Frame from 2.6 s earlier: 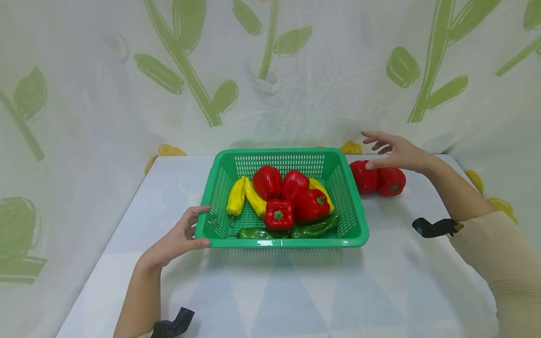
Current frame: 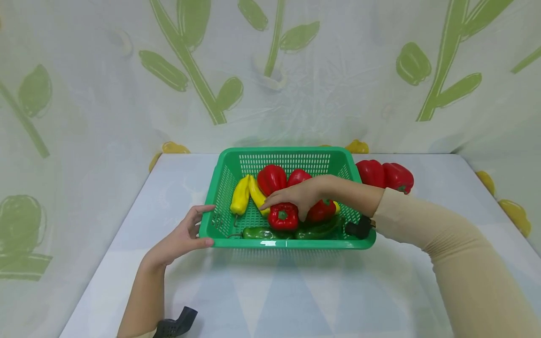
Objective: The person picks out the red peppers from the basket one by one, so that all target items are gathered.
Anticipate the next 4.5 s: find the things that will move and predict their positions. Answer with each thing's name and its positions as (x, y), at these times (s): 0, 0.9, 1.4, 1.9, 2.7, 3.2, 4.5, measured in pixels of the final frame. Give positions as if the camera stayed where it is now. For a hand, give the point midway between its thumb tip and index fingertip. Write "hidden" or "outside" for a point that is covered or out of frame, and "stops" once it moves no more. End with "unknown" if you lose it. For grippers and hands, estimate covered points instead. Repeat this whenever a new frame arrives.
red bell pepper: (283, 217) (275, 207) (280, 193) (281, 184) (294, 174) (313, 160) (378, 148)
right hand: (279, 219) (272, 205) (272, 188) (278, 175) (294, 167) (311, 151) (382, 138)

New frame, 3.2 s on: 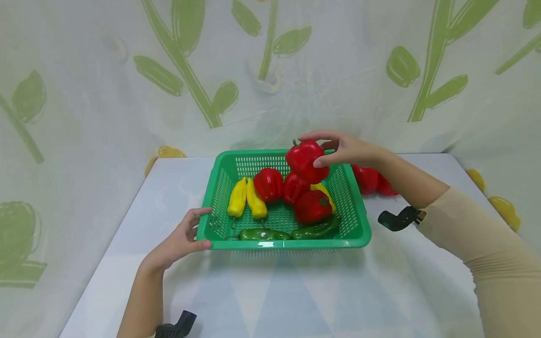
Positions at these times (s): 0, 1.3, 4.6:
red bell pepper: (308, 161) (370, 149) (413, 180)
right hand: (306, 153) (374, 140) unknown

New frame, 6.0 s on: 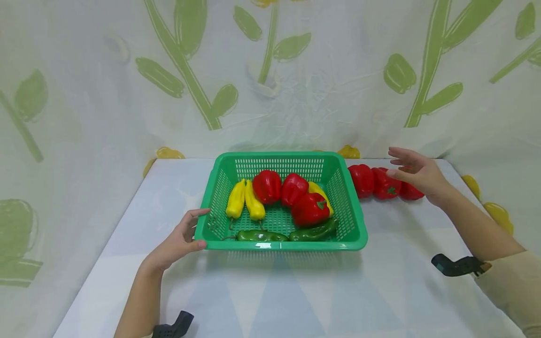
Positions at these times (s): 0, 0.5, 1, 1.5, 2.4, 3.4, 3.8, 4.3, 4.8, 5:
red bell pepper: (310, 210) (310, 210) (310, 210) (310, 210) (301, 213) (310, 198) (331, 183) (358, 179) (397, 180) (402, 188)
right hand: (388, 160) (361, 170) (336, 182) (317, 203) (299, 211) (313, 195) (335, 181) (366, 177) (403, 178) (409, 187)

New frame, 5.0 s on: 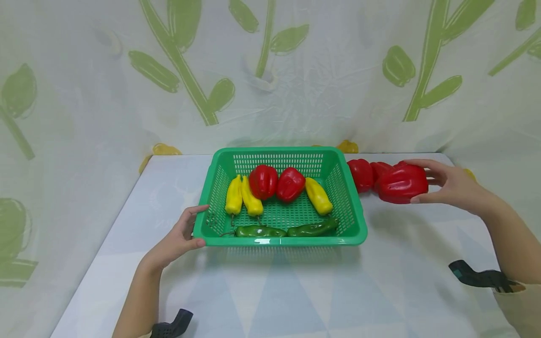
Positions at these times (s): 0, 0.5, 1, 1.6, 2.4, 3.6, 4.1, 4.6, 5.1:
red bell pepper: (402, 183) (406, 201) (410, 213) (409, 213) (410, 213) (419, 212) (423, 209) stops
right hand: (408, 182) (412, 199) (416, 210) (416, 210) (405, 208) (419, 204) (426, 202) (425, 198) (428, 191)

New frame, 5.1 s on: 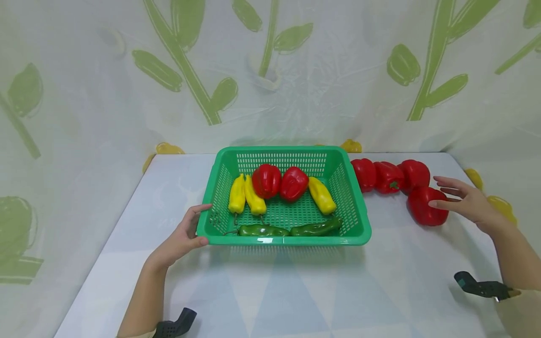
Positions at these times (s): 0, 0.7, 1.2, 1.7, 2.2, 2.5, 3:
right hand: (432, 190) (426, 181) (417, 174) (398, 164) (377, 152) (367, 140) (345, 133)

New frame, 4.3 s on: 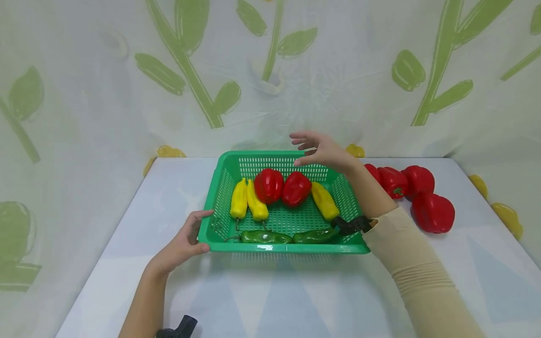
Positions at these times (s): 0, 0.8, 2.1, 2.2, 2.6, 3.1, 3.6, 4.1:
red bell pepper: (296, 189) (296, 189) (295, 188) (295, 188) (293, 185) (291, 177) (290, 172) (298, 160)

